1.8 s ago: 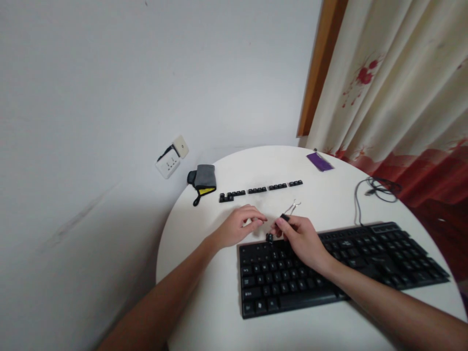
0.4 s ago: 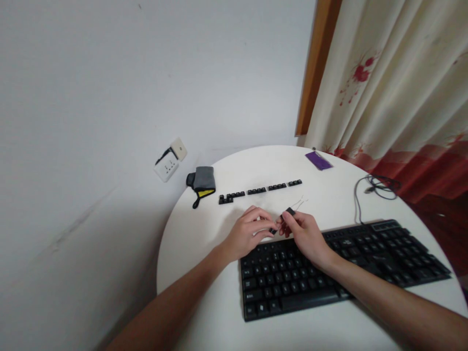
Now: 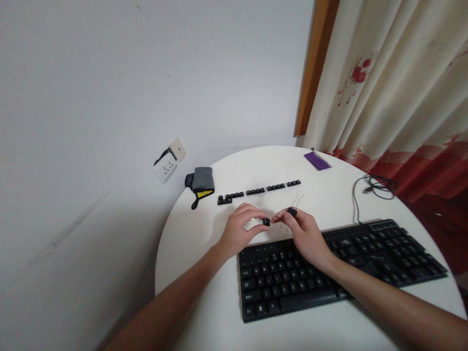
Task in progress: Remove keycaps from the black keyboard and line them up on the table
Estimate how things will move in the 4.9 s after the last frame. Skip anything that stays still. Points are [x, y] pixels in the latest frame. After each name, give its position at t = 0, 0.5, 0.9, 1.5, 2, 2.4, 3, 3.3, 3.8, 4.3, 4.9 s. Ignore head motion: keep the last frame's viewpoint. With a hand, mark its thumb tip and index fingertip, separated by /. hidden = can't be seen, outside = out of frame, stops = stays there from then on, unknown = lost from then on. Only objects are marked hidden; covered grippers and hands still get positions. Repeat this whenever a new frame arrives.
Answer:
wire keycap puller with black handle: [291, 213] [286, 223] [276, 205] [249, 199] [243, 196] [242, 196] [242, 197] [242, 196] [241, 196] [266, 202] [283, 242]
black keycap: [266, 222] [267, 227] [262, 212] [241, 206] [237, 201] stops
left hand: [270, 228]/[268, 218] [272, 238]/[266, 226] [217, 200]/[236, 200] [196, 191]/[216, 196] [196, 191]/[217, 196] [197, 191]/[218, 197] [197, 190]/[217, 197] [199, 190]/[218, 196] [200, 190]/[218, 197] [206, 191]/[224, 199] [222, 194]/[237, 206]
right hand: [285, 213]/[278, 220] [271, 232]/[270, 231] [264, 214]/[264, 213] [245, 208]/[246, 206] [242, 204]/[245, 202] [240, 204]/[243, 202] [239, 203]/[243, 201] [239, 203]/[243, 201] [239, 203]/[242, 202] [263, 198]/[256, 211] [275, 248]/[274, 254]

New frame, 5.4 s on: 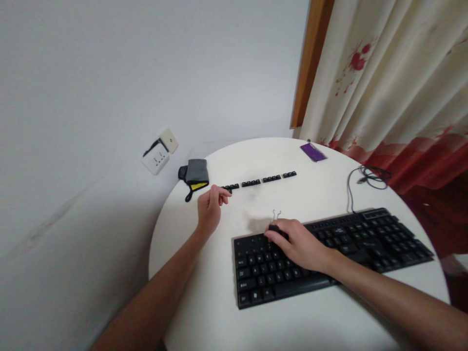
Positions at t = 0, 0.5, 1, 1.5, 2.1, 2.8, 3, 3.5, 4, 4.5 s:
wire keycap puller with black handle: [274, 229] [276, 221] [292, 206] [289, 211] [289, 210] [290, 211] [291, 211] [289, 216] [290, 216] [262, 197]
black keycap: hidden [269, 246] [270, 219] [266, 220] [267, 220] [269, 226] [270, 229] [264, 217] [270, 217] [253, 204]
left hand: [216, 185]/[231, 197] [218, 186]/[232, 198] [266, 224]/[267, 211] [270, 228]/[271, 216] [270, 227]/[274, 219] [268, 230]/[276, 224] [270, 232]/[275, 228] [269, 227]/[266, 214] [249, 216]/[264, 213] [196, 186]/[220, 191]
right hand: [266, 232]/[271, 244] [269, 223]/[271, 237] [283, 205]/[276, 209] [278, 210]/[269, 213] [279, 209]/[269, 216] [278, 210]/[271, 220] [279, 209]/[272, 218] [279, 217]/[270, 213] [273, 220]/[275, 222] [255, 207]/[255, 204]

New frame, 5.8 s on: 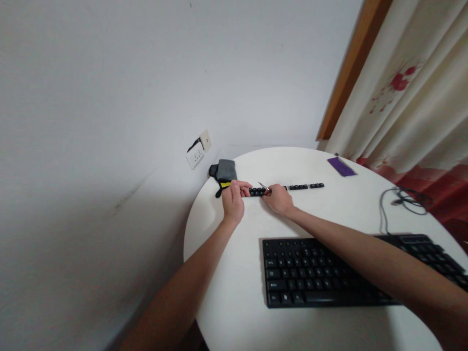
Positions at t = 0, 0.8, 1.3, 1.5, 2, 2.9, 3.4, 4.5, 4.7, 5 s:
wire keycap puller with black handle: [268, 190] [306, 180] [318, 228] [318, 233] [309, 230] [327, 215] stops
black keycap: hidden hidden hidden hidden hidden [306, 226] [301, 220] stops
left hand: [234, 181]/[252, 187] [232, 181]/[250, 188] [253, 186]/[266, 199] [252, 187]/[266, 198] [253, 186]/[266, 199] [307, 238]/[309, 223] [301, 225]/[302, 219] [302, 228]/[306, 224] [301, 225]/[303, 217] [305, 228]/[302, 219]
right hand: [266, 197]/[266, 197] [299, 179]/[289, 187] [314, 231]/[306, 229] [314, 237]/[311, 243] [305, 234]/[304, 243] [321, 216]/[308, 220] [316, 216]/[300, 217] [317, 214]/[306, 219] [321, 214]/[309, 215] [319, 219]/[311, 218]

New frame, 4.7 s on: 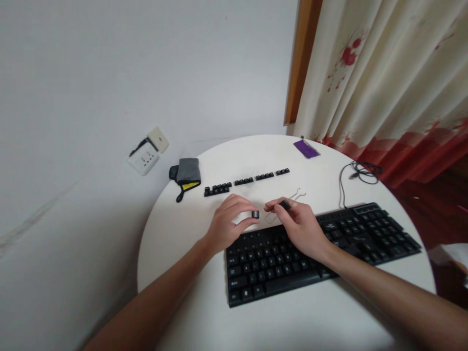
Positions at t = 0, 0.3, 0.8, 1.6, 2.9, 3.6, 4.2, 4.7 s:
wire keycap puller with black handle: [284, 206] [281, 209] [279, 217] [246, 190] [239, 186] [242, 182] [277, 209] [280, 226]
black keycap: [255, 214] [255, 215] [257, 224] [238, 196] [233, 190] stops
left hand: [258, 220]/[258, 212] [261, 223]/[257, 214] [263, 238]/[258, 220] [190, 187]/[211, 191] [190, 187]/[212, 192] [190, 186]/[211, 193] [218, 194]/[234, 204] [229, 199]/[240, 209]
right hand: [275, 206]/[266, 208] [273, 211]/[267, 212] [260, 229]/[262, 223] [241, 197]/[243, 196] [236, 193]/[239, 192] [234, 188]/[238, 191] [270, 213]/[266, 217] [275, 231]/[268, 236]

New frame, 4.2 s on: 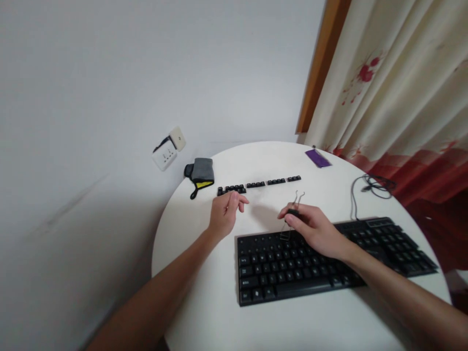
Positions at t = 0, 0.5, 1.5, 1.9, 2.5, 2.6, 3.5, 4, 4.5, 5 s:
wire keycap puller with black handle: [292, 213] [295, 230] [299, 208] [300, 213] [298, 212] [298, 211] [297, 226] [278, 194] [259, 189] [257, 187]
black keycap: hidden hidden [286, 228] [281, 225] [281, 230] [281, 233] [276, 226] [264, 197] [251, 193] [250, 192]
left hand: [237, 194]/[249, 204] [246, 199]/[254, 210] [257, 206]/[263, 210] [279, 234]/[281, 224] [279, 233]/[285, 229] [280, 235]/[285, 232] [280, 238]/[275, 226] [218, 189]/[236, 194] [213, 185]/[230, 192] [215, 185]/[231, 192]
right hand: [286, 215]/[281, 220] [290, 234]/[282, 238] [292, 209]/[286, 220] [292, 214]/[284, 221] [289, 213]/[285, 226] [290, 212]/[286, 228] [281, 231]/[281, 231] [269, 199]/[268, 199] [255, 197]/[255, 195] [253, 194]/[254, 194]

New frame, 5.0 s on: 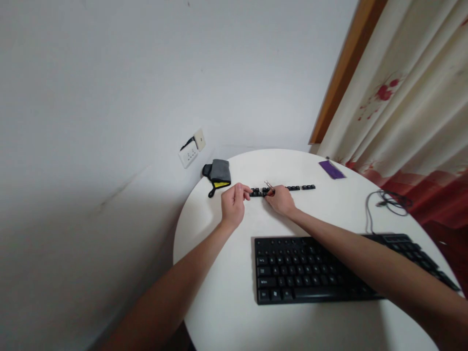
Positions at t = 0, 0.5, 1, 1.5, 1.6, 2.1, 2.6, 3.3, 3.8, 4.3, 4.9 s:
wire keycap puller with black handle: [272, 191] [272, 191] [327, 183] [339, 207] [334, 211] [324, 228] [314, 233] [312, 231] [309, 228] [315, 226] [313, 234]
right hand: [268, 198]/[268, 198] [268, 198]/[267, 198] [318, 181]/[308, 187] [335, 204]/[323, 202] [329, 211]/[321, 210] [317, 233]/[314, 237] [309, 239]/[307, 243] [309, 238]/[312, 243] [307, 235]/[314, 243] [310, 234]/[311, 243] [310, 237]/[313, 248]

